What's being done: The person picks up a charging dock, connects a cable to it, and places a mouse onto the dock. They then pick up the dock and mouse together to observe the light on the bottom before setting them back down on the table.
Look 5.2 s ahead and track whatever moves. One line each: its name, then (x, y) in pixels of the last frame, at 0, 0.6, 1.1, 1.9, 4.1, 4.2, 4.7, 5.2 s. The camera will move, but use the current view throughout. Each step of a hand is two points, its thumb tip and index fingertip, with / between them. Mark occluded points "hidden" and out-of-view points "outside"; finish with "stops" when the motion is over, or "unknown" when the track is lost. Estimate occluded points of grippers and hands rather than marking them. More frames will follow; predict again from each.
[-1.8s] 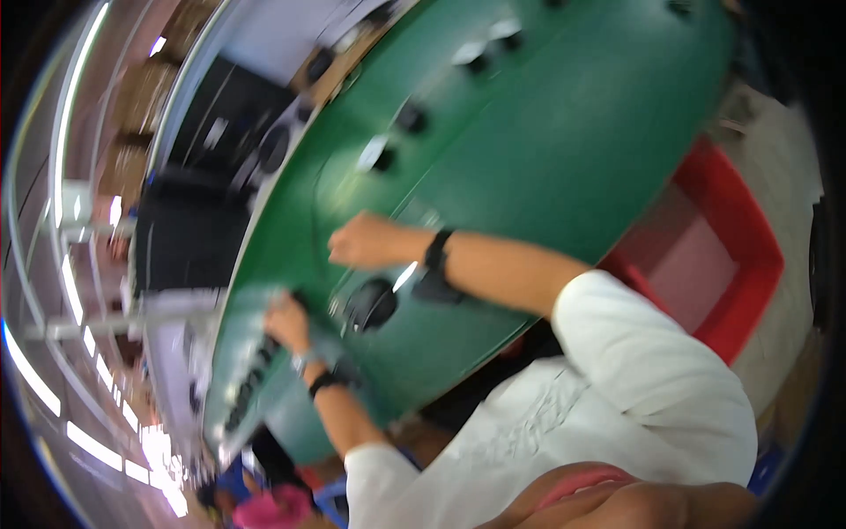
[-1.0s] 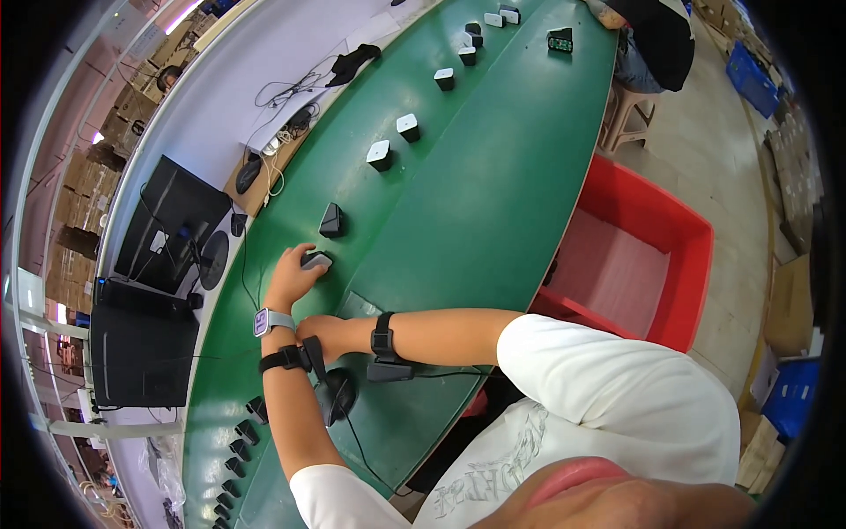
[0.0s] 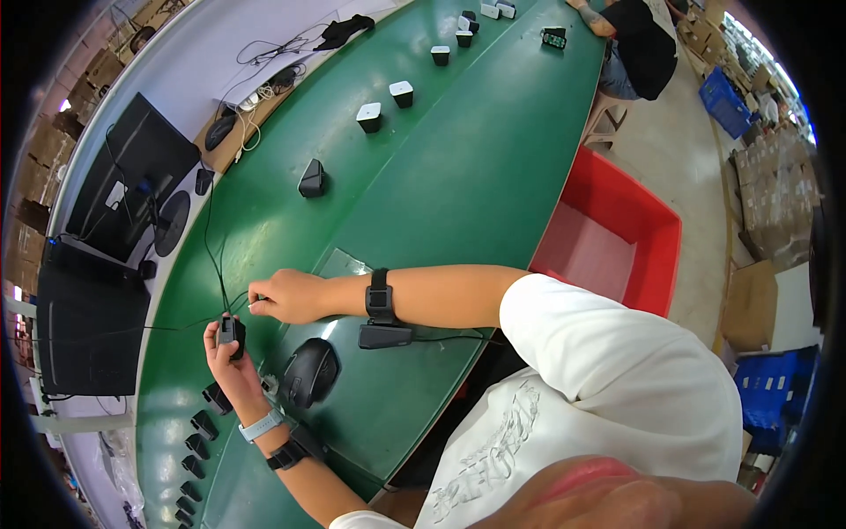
black charging dock with light-up base: (231, 336) (251, 331) (256, 333) (260, 336) (240, 322) (238, 334) (235, 358) (230, 339)
black wireless mouse: (311, 372) (311, 372) (311, 372) (311, 372) (262, 289) (248, 302) (238, 334) (308, 370)
thin black charging cable: (238, 304) (235, 297) (236, 290) (240, 292) (191, 341) (193, 328) (199, 350) (239, 279)
left hand: (230, 341)/(217, 318) (264, 338)/(241, 308) (279, 339)/(252, 312) (284, 339)/(260, 322) (258, 315)/(236, 305) (270, 326)/(240, 310) (273, 335)/(241, 314) (256, 321)/(232, 318)
right hand: (254, 312)/(261, 307) (259, 308)/(264, 305) (266, 317)/(268, 311) (271, 318)/(269, 314) (257, 291)/(236, 257) (260, 315)/(237, 267) (268, 351)/(229, 300) (328, 362)/(289, 359)

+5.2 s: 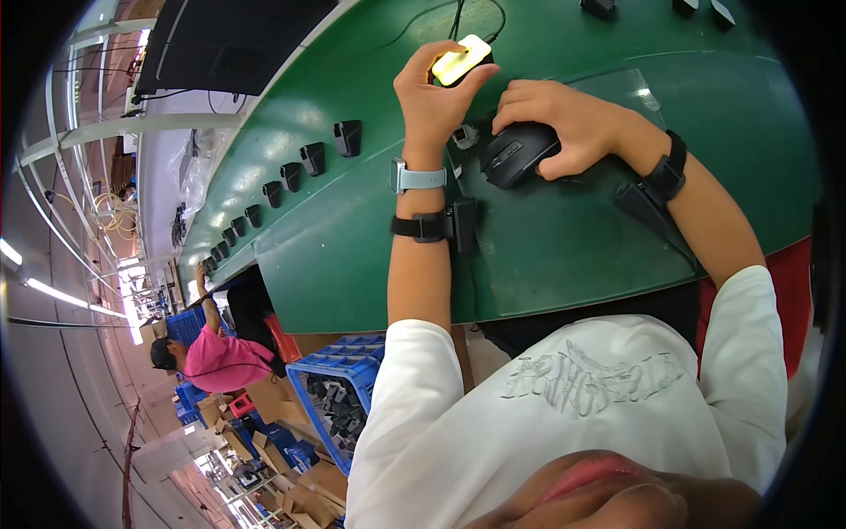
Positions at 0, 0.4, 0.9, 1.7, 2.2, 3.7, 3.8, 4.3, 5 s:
black charging dock with light-up base: (461, 61) (479, 67) (482, 70) (476, 73) (477, 67) (373, 112) stops
black charging dock with light-up base: (599, 7) (599, 7) (599, 7) (599, 7) (599, 7) (499, 75) (495, 73) (473, 77) (479, 85)
thin black charging cable: (502, 16) (490, 13) (482, 33) (473, 46) (469, 22) (453, 46) (416, 85) (486, 49) (486, 49)
left hand: (494, 67)/(463, 48) (506, 74)/(478, 57) (511, 79)/(488, 58) (485, 93)/(472, 62) (480, 84)/(470, 55) (522, 93)/(503, 32) (524, 96)/(499, 39) (462, 62)/(474, 62) (486, 61)/(488, 73)
right hand: (548, 161)/(508, 128) (529, 80)/(520, 50) (527, 65)/(516, 49) (503, 80)/(501, 68) (504, 70)/(499, 46) (527, 79)/(543, 58) (528, 58)/(537, 61) (518, 55)/(525, 65) (513, 74)/(516, 71)

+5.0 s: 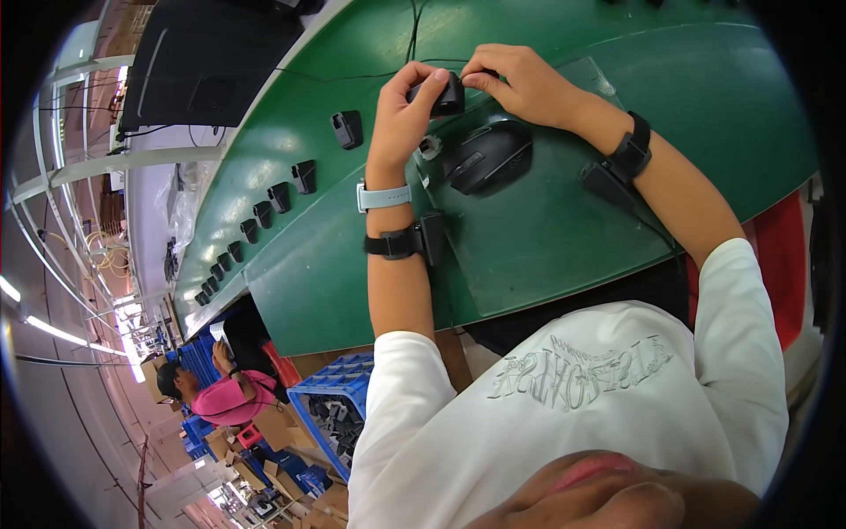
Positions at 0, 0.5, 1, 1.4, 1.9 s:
black charging dock with light-up base: (442, 95) (406, 70) (417, 56) (455, 59) (443, 82)
black wireless mouse: (488, 156) (489, 155) (491, 40) (488, 37) (467, 58)
thin black charging cable: (443, 60) (365, 55) (346, 42) (357, 58) (372, 57)
left hand: (444, 72)/(448, 82) (374, 62)/(412, 53) (390, 55)/(402, 40) (460, 69)/(427, 46) (470, 101)/(436, 59)
right hand: (470, 81)/(473, 77) (507, 151)/(466, 99) (512, 44)/(472, 24) (498, 46)/(474, 8) (484, 85)/(469, 17)

